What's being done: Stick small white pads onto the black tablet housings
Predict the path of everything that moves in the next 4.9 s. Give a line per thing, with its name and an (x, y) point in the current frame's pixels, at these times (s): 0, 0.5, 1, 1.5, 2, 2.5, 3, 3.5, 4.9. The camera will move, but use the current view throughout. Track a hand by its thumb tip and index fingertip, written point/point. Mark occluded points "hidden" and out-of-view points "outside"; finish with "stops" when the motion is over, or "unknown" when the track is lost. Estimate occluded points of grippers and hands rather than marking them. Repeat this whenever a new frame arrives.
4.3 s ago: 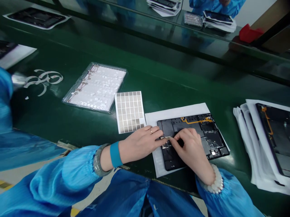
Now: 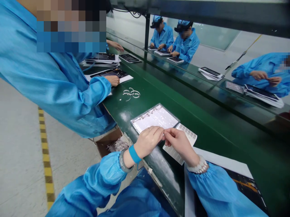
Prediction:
black tablet housing on white sheet: (238, 188) (238, 188) (238, 188) (238, 188) (238, 188) (238, 188) (243, 189) (262, 134) (228, 121)
small white pad: (164, 131) (187, 145) (231, 216) outside outside hidden hidden hidden hidden
left hand: (164, 134)/(163, 132) (170, 133)/(174, 127) (233, 216)/outside outside outside outside outside outside outside
right hand: (163, 132)/(163, 137) (185, 145)/(186, 151) (234, 216)/outside outside outside (281, 214)/(274, 212) (285, 194)/(278, 196) (278, 140)/(282, 140) unknown

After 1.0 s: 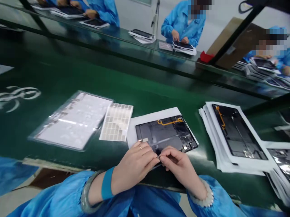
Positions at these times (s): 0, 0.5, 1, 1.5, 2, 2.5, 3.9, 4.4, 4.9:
black tablet housing on white sheet: (166, 137) (166, 137) (166, 137) (166, 137) (165, 132) (175, 81) (144, 81) stops
black tablet housing on white sheet: (238, 131) (238, 131) (238, 131) (238, 131) (238, 131) (238, 131) hidden hidden (181, 132)
small white pad: (159, 158) (187, 149) (184, 151) hidden hidden hidden hidden hidden hidden
left hand: (158, 158)/(153, 164) (172, 168)/(174, 157) (172, 165)/(175, 156) (180, 164)/(184, 151) (183, 166)/(192, 158) (181, 164)/(184, 158) (189, 149)/(194, 139) (121, 127)/(121, 121) (124, 141)/(126, 135)
right hand: (159, 157)/(159, 162) (189, 147)/(189, 152) (186, 147)/(187, 151) (193, 129)/(192, 129) (192, 116)/(191, 119) (190, 81)/(192, 80) unknown

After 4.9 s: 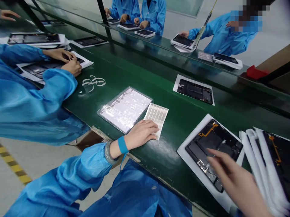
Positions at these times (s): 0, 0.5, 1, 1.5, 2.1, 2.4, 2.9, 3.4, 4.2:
small silver sticker: hidden (161, 130) (172, 135) (202, 160) (200, 159) stops
left hand: (157, 137)/(159, 132) (160, 131)/(156, 131) (161, 140)/(158, 132) (193, 163)/(198, 162) (193, 163)/(197, 162) (193, 163)/(197, 162) (194, 168)/(200, 160) (197, 166)/(201, 160) (201, 166)/(200, 159)
right hand: (199, 160)/(198, 152) (163, 133)/(161, 132) (176, 134)/(175, 137) (205, 156)/(205, 161) (203, 156)/(203, 161) (203, 156)/(203, 161) (203, 155)/(203, 161) (223, 150)/(218, 148) (212, 149)/(210, 149)

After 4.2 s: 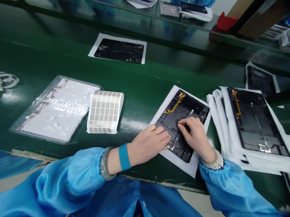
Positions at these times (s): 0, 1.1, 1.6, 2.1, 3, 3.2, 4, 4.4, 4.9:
small white pad: hidden hidden hidden hidden (41, 119) (45, 121) (160, 150) (205, 120) (200, 120)
left hand: (168, 147)/(167, 139) (167, 151)/(167, 138) (28, 105)/(35, 106) (33, 93)/(46, 96) (31, 128)/(49, 121) (34, 117)/(48, 114) (159, 150)/(160, 157) (170, 160)/(173, 155) (167, 156)/(171, 156)

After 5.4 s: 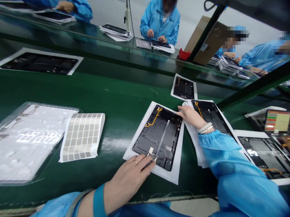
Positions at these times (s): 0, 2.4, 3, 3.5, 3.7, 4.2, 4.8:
small silver sticker: hidden hidden hidden (84, 147) (102, 147) (141, 154) (141, 154)
left hand: (146, 169)/(155, 164) (86, 153)/(87, 139) (91, 148)/(89, 148) (92, 148)/(90, 148) (83, 152)/(88, 150) (133, 161)/(139, 158) (132, 161)/(138, 158)

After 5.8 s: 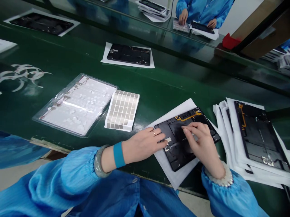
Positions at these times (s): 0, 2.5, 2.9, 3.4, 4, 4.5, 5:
small white pad: hidden hidden (68, 100) (65, 108) (71, 111) (65, 116) (113, 122)
left hand: (161, 146)/(166, 142) (53, 95)/(58, 99) (48, 97)/(76, 95) (66, 110)/(73, 108) (67, 116)/(79, 113) (66, 110)/(75, 106) (107, 121)/(109, 127)

